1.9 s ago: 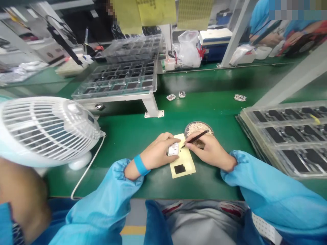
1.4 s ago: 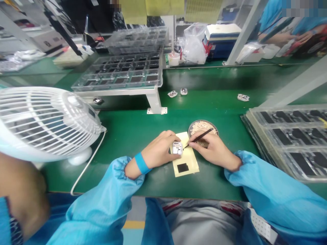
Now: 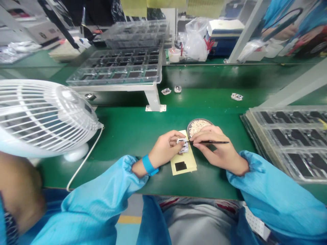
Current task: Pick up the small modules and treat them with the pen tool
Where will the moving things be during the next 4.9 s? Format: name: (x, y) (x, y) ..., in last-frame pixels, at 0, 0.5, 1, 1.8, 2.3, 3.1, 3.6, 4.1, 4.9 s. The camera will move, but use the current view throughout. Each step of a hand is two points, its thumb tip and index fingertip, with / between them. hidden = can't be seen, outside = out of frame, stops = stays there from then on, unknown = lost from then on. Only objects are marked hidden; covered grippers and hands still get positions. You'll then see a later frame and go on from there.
black pen-like tweezers: (207, 142) (210, 142) (212, 137) (210, 141) (209, 135) (221, 130) (222, 131) (219, 132) (199, 148)
white watch module with black face: (183, 146) (183, 143) (182, 142) (184, 143) (185, 143) (176, 122) (175, 119) stops
small white watch module: (166, 91) (166, 91) (166, 91) (166, 91) (166, 91) hidden hidden hidden (178, 153)
left hand: (186, 144)/(185, 139) (186, 142)/(184, 137) (187, 144)/(184, 136) (190, 146)/(187, 136) (189, 146)/(188, 137) (171, 127)/(172, 120) (149, 105)/(148, 111) unknown
right hand: (198, 145)/(194, 143) (199, 144)/(196, 142) (199, 143)/(198, 140) (195, 144)/(195, 139) (196, 138)/(198, 135) (206, 131)/(208, 131) (209, 133)/(209, 131) (206, 136)/(206, 133) (190, 155)/(191, 152)

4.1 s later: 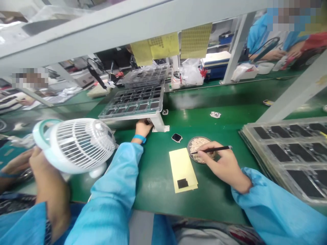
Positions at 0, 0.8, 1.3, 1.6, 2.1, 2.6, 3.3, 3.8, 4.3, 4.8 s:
black pen-like tweezers: (211, 150) (196, 164) (196, 165) (203, 162) (201, 164) (201, 162) (200, 162) (251, 164) outside (309, 140)
small white watch module: hidden (169, 168) (171, 168) (172, 167) (173, 167) (172, 166) (173, 166) (185, 161) (202, 168) (234, 187)
right hand: (200, 153)/(201, 151) (188, 172)/(190, 169) (190, 172)/(191, 170) (193, 166)/(194, 163) (193, 169)/(191, 166) (194, 169)/(192, 164) (194, 169)/(195, 167) (238, 159)/(235, 162) outside (290, 148)/(280, 146)

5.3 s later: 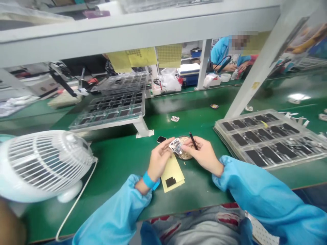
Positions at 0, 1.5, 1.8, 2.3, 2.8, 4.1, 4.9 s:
black pen-like tweezers: (194, 143) (193, 141) (193, 141) (195, 144) (193, 150) (189, 146) (191, 146)
small white watch module: (174, 146) (179, 148) (180, 149) (179, 148) (181, 152) (182, 151) (179, 151)
left hand: (174, 149)/(175, 139) (182, 153)/(178, 141) (182, 154)/(179, 142) (183, 154)/(180, 142) (184, 156)/(182, 145) (184, 155)/(183, 146) (178, 154)/(182, 146)
right hand: (183, 147)/(185, 144) (183, 147)/(182, 142) (183, 147)/(183, 143) (184, 150)/(185, 142) (190, 155)/(182, 151) (180, 152)/(179, 146) (184, 150)/(183, 148)

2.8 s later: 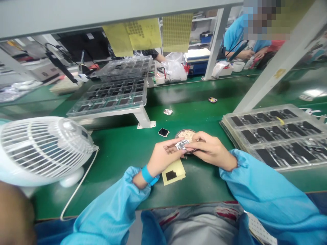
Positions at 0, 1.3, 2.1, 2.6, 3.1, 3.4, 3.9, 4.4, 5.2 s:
black pen-like tweezers: (197, 146) (192, 140) (194, 141) (192, 145) (196, 140) (194, 139) (190, 151) (184, 157) (195, 147)
small white watch module: (182, 145) (184, 145) (181, 144) (181, 144) (171, 111) stops
small white watch module: (168, 112) (168, 112) (168, 112) (168, 112) (168, 128) (168, 139) (168, 159) (163, 158) (164, 155)
left hand: (186, 151)/(184, 139) (187, 150)/(186, 141) (180, 148)/(184, 140) (181, 147)/(186, 139) (171, 109)/(165, 108) (164, 115)/(159, 114) (174, 167)/(175, 151) (171, 164)/(172, 153) (175, 159)/(173, 149)
right hand: (192, 150)/(185, 146) (182, 147)/(181, 140) (187, 144)/(186, 142) (188, 146)/(184, 144) (192, 141)/(191, 141) (192, 141)/(190, 141) (185, 150)/(185, 155) (178, 166)/(179, 161) (188, 151)/(192, 148)

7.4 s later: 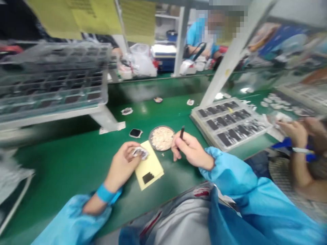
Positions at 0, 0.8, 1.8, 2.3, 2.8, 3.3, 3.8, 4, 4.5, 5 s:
black pen-like tweezers: (181, 136) (263, 116) (163, 140) (165, 138) (167, 137) (167, 138) (164, 139) (164, 139) (164, 140) (166, 143)
small white watch module: (141, 153) (154, 157) (150, 145) (152, 145) (154, 144) stops
small black screen with flex cable: hidden (257, 126) (153, 144) (154, 144) (156, 145) (156, 145) (157, 147) (157, 147) (156, 148) (155, 146)
left hand: (146, 154)/(141, 146) (161, 153)/(157, 149) (149, 152)/(152, 136) (154, 151)/(154, 137) (157, 150)/(155, 138) (158, 151)/(155, 139) (159, 150)/(158, 141) (159, 150)/(158, 140) (158, 149)/(158, 143) (156, 149)/(159, 141)
right hand: (177, 140)/(176, 145) (254, 123)/(259, 121) (156, 147)/(160, 152) (158, 143)/(163, 151) (158, 146)/(159, 139) (157, 147)/(158, 139) (155, 148)/(155, 143) (154, 148)/(156, 144) (153, 147)/(157, 145) (160, 147)/(158, 145)

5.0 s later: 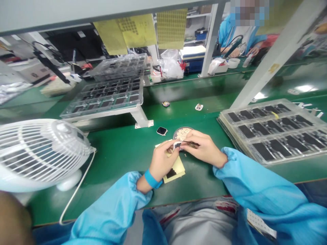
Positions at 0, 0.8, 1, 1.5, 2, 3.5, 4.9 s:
black pen-like tweezers: (190, 144) (195, 136) (194, 135) (192, 132) (186, 148) (192, 149) (189, 147)
small white watch module: (178, 145) (188, 135) (189, 133) hidden hidden (155, 113) (155, 113)
small white watch module: (199, 107) (199, 107) (199, 107) (199, 107) (180, 111) (169, 153) (170, 153)
small black screen with flex cable: (178, 146) (185, 137) (185, 135) hidden hidden hidden hidden
left hand: (179, 148)/(182, 141) (186, 139)/(190, 134) (187, 138)/(192, 134) (189, 107)/(184, 103) (185, 115)/(179, 109) (172, 150)/(170, 147) (172, 152)/(170, 147)
right hand: (183, 147)/(181, 145) (192, 137)/(188, 135) (193, 136)/(190, 136) (192, 133)/(188, 132) (183, 147)/(184, 148) (181, 154)/(184, 152) (180, 150)/(185, 149)

